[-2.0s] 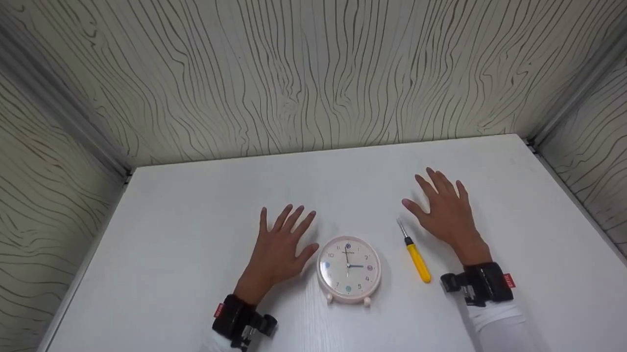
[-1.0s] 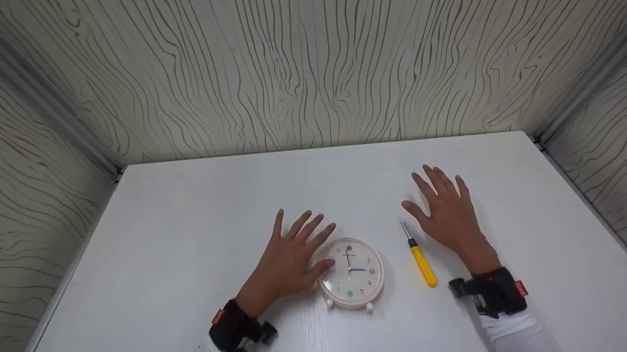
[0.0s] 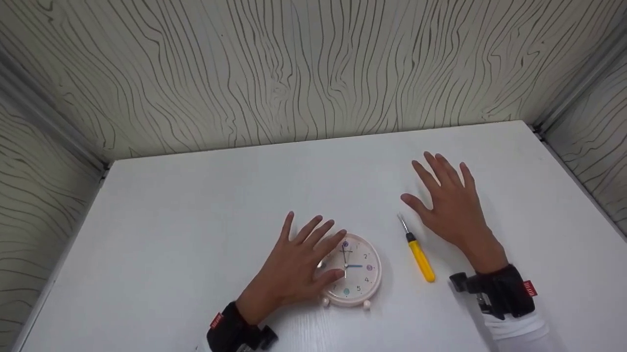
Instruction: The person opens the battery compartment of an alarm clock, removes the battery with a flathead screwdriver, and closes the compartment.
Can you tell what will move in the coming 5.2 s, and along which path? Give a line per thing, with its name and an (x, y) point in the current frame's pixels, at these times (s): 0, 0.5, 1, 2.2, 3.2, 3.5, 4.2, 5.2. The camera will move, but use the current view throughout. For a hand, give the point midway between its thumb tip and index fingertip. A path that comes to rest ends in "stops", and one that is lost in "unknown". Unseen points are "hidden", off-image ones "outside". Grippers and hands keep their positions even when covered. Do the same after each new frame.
right hand: (416, 188) (417, 189) (412, 192) (403, 196) unknown

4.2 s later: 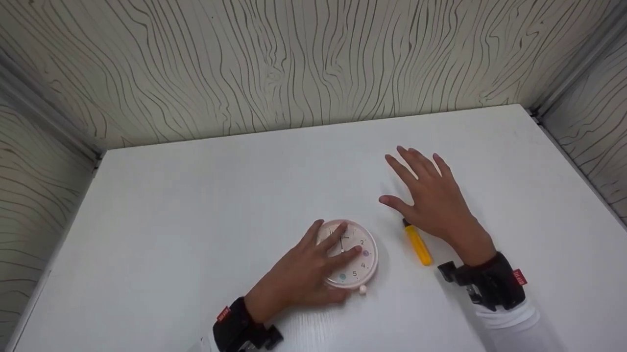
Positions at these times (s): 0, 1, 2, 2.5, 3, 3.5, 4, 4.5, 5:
pink round alarm clock: (344, 254) (345, 252) (339, 229) (338, 224) (336, 222) (336, 223) (337, 222) (342, 223) (346, 226)
left hand: (365, 279) (368, 274) (359, 256) (356, 252) (353, 252) (354, 256) (355, 255) stops
right hand: (392, 187) (388, 191) (382, 201) (381, 207) (376, 227) (368, 228) (370, 227) stops

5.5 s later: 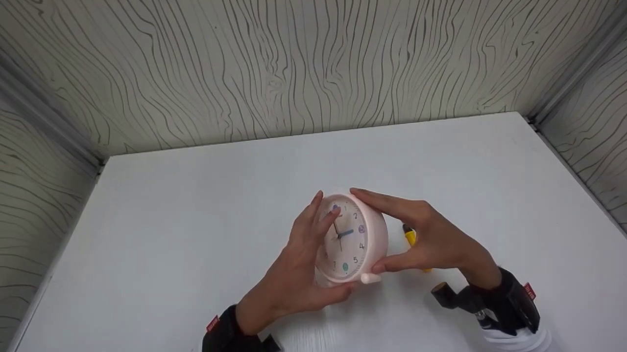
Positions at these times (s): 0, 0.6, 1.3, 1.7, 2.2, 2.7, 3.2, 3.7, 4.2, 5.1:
left hand: (354, 255) (356, 256) (359, 258) (358, 259) (356, 258) (352, 256) (343, 255) stops
right hand: (373, 241) (374, 247) (370, 253) (371, 246) (370, 246) (374, 238) (376, 239) (369, 248) (358, 252) (360, 247)

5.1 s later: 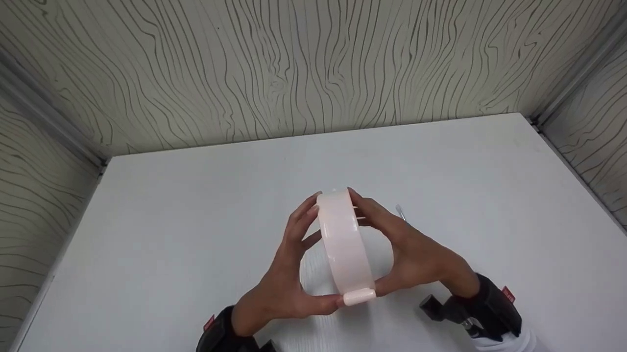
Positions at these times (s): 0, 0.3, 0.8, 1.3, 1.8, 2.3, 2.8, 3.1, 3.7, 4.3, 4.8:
pink round alarm clock: (345, 244) (344, 241) (345, 233) (348, 224) (346, 223) (345, 224) (346, 225) (347, 225) (347, 225) (347, 228) (346, 232)
pink battery compartment cover: hidden hidden hidden (366, 237) (356, 235) (352, 236) stops
left hand: (341, 257) (337, 252) (335, 247) (333, 244) (326, 238) (337, 243) stops
right hand: (362, 248) (365, 246) (370, 240) (376, 232) (372, 231) (367, 232) (365, 233) stops

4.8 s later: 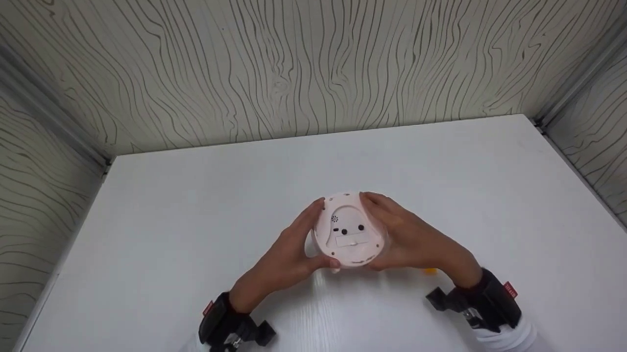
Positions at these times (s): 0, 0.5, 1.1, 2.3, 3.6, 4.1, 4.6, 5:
right hand: (368, 238) (367, 239) (366, 242) (365, 247) (364, 247) (364, 247) (363, 248) (359, 252)

